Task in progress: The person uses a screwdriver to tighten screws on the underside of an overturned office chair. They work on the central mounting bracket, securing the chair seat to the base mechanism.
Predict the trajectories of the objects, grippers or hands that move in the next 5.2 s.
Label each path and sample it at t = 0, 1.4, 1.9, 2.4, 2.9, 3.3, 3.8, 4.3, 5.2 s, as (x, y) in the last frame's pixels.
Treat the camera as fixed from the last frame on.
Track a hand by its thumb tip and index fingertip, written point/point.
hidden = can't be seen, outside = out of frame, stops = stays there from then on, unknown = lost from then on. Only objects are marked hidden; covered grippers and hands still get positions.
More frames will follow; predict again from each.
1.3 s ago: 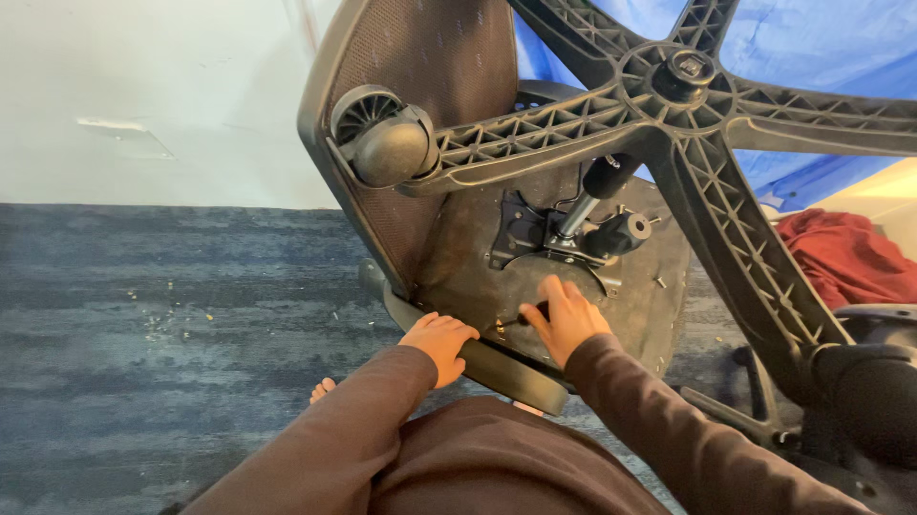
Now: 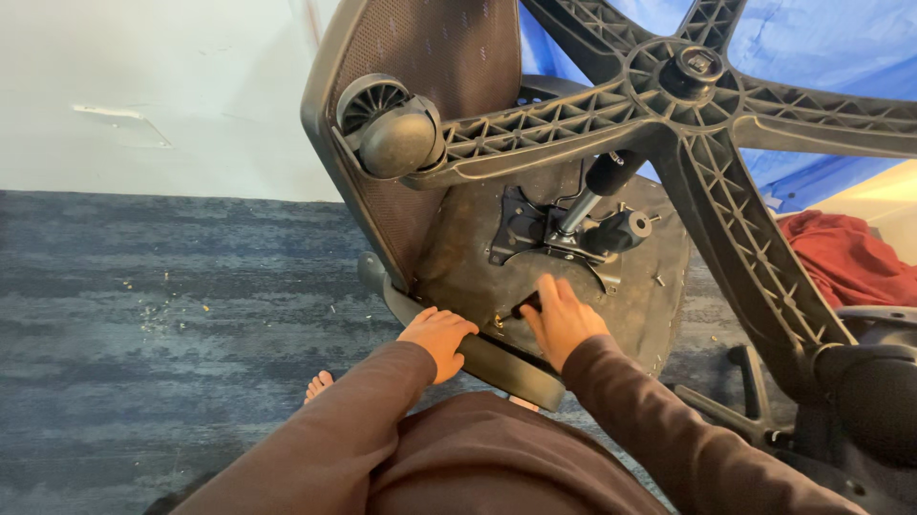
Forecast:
left hand: (459, 356)/(474, 330) (460, 355)/(474, 327) (460, 355)/(473, 327) (457, 352)/(471, 326) (510, 332)/(506, 293) (523, 318)/(526, 290) (530, 320)/(528, 279) (533, 324)/(538, 298) (531, 312)/(538, 273)
right hand: (529, 312)/(543, 297) (534, 302)/(558, 292) (514, 312)/(527, 283) (540, 314)/(520, 295) (504, 306)/(543, 310) (542, 311)/(537, 286) (525, 298)/(542, 277) (527, 310)/(540, 291) (536, 304)/(536, 272)

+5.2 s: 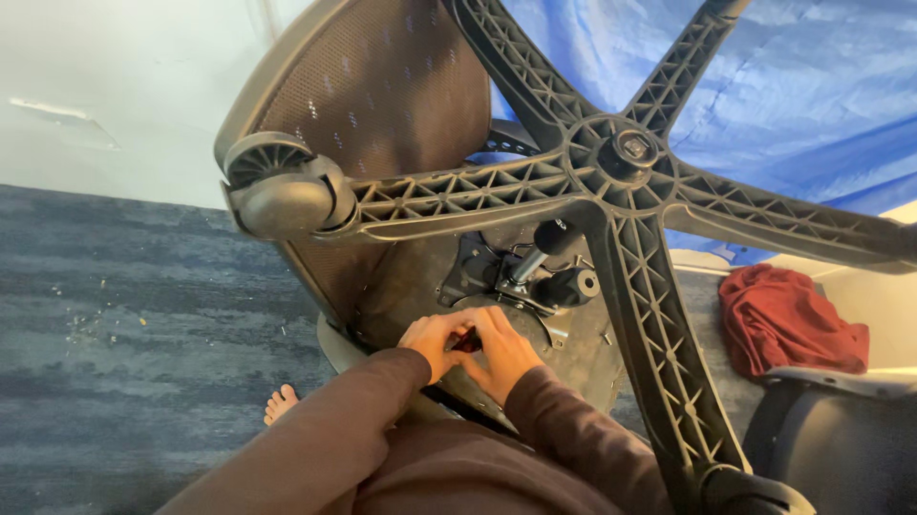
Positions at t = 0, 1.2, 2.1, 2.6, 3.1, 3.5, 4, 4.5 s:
left hand: (466, 360)/(478, 320) (462, 354)/(470, 327) (470, 366)/(471, 316) (459, 355)/(461, 324) (470, 350)/(464, 317) (468, 355)/(464, 329) (465, 363)/(463, 331) (457, 356)/(460, 321)

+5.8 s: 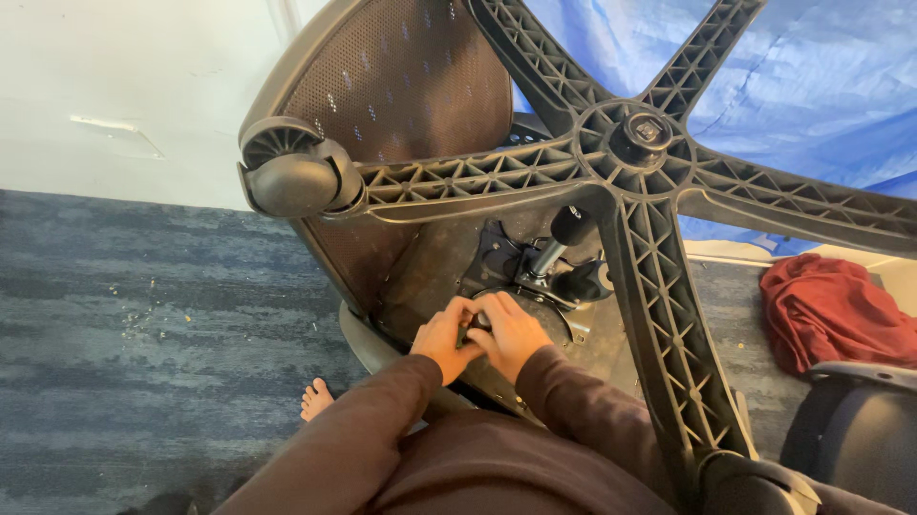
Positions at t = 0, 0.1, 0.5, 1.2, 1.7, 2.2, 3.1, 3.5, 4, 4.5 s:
right hand: (470, 334)/(474, 312) (470, 337)/(488, 318) (468, 340)/(484, 316) (478, 332)/(476, 310) (468, 343)/(475, 316) (473, 336)/(471, 310) (472, 341)/(483, 317) (470, 349)/(485, 328) (474, 350)/(469, 316) (483, 341)/(476, 313)

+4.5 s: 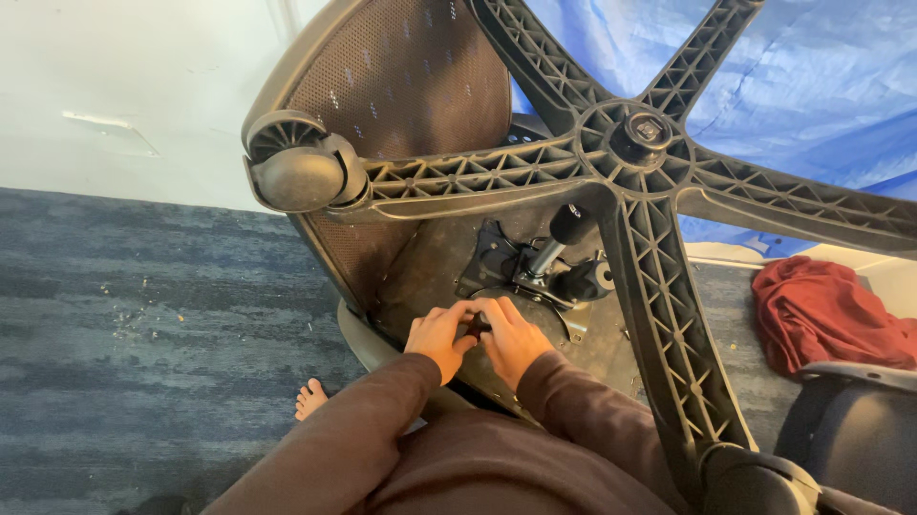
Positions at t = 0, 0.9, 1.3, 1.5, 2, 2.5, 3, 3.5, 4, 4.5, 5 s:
left hand: (475, 342)/(479, 310) (484, 355)/(483, 317) (484, 357)/(479, 325) (479, 345)/(480, 311) (483, 358)/(484, 317) (476, 349)/(474, 327) (479, 347)/(475, 316) (480, 364)/(479, 324) (473, 357)/(480, 331) (479, 347)/(478, 316) (483, 364)/(481, 320)
right hand: (480, 338)/(473, 309) (471, 338)/(481, 318) (469, 340)/(485, 319) (474, 339)/(469, 315) (477, 337)/(486, 316) (469, 346)/(476, 322) (476, 347)/(463, 321) (471, 343)/(479, 322) (472, 355)/(471, 327) (480, 346)/(469, 321) (471, 347)/(475, 328)

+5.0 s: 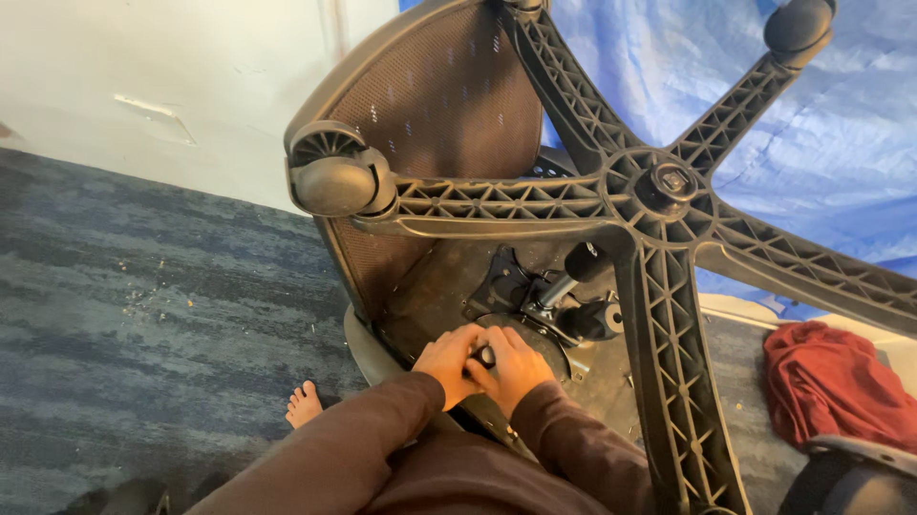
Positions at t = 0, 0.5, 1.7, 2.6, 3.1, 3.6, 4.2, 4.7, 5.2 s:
stubby dark-handled screwdriver: (481, 356) (474, 348) (463, 351) (476, 356) (483, 365) (468, 354) (479, 353) (472, 356) (467, 363)
left hand: (480, 383)/(485, 339) (470, 367)/(478, 337) (471, 363)/(472, 326) (477, 376)/(481, 335) (478, 389)/(481, 355) (472, 369)/(478, 340) (480, 384)/(483, 341) (466, 374)/(473, 349) (462, 381)/(477, 358)
right hand: (471, 364)/(478, 346) (467, 371)/(477, 336) (470, 368)/(460, 339) (477, 368)/(469, 345) (470, 376)/(483, 354) (463, 377)/(467, 342) (473, 366)/(483, 339) (464, 374)/(472, 344) (457, 385)/(456, 350)

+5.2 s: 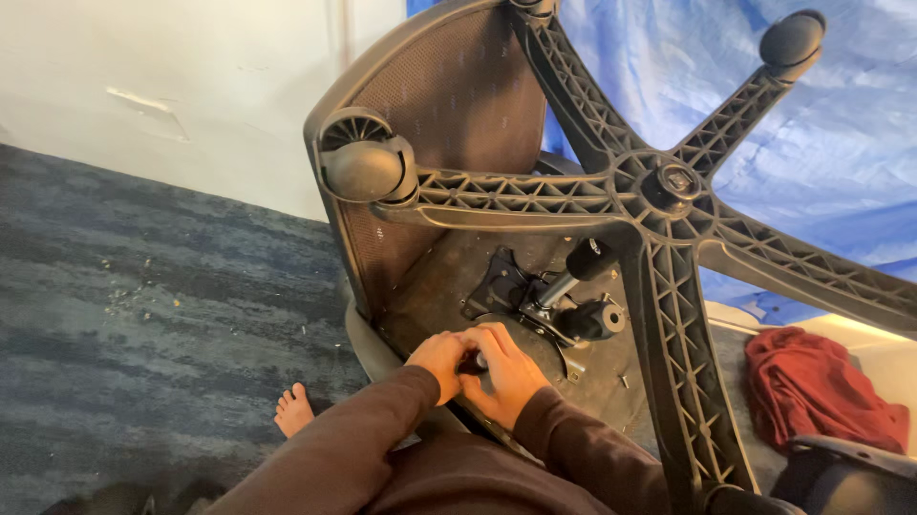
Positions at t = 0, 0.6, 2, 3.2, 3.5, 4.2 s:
left hand: (468, 379)/(482, 356) (475, 381)/(486, 343) (476, 381)/(485, 355) (475, 382)/(473, 348) (479, 385)/(480, 351) (463, 366)/(466, 325)
right hand: (467, 381)/(467, 346) (469, 367)/(486, 343) (473, 374)/(480, 348) (468, 369)/(482, 343) (470, 365)/(483, 350) (472, 372)/(465, 340)

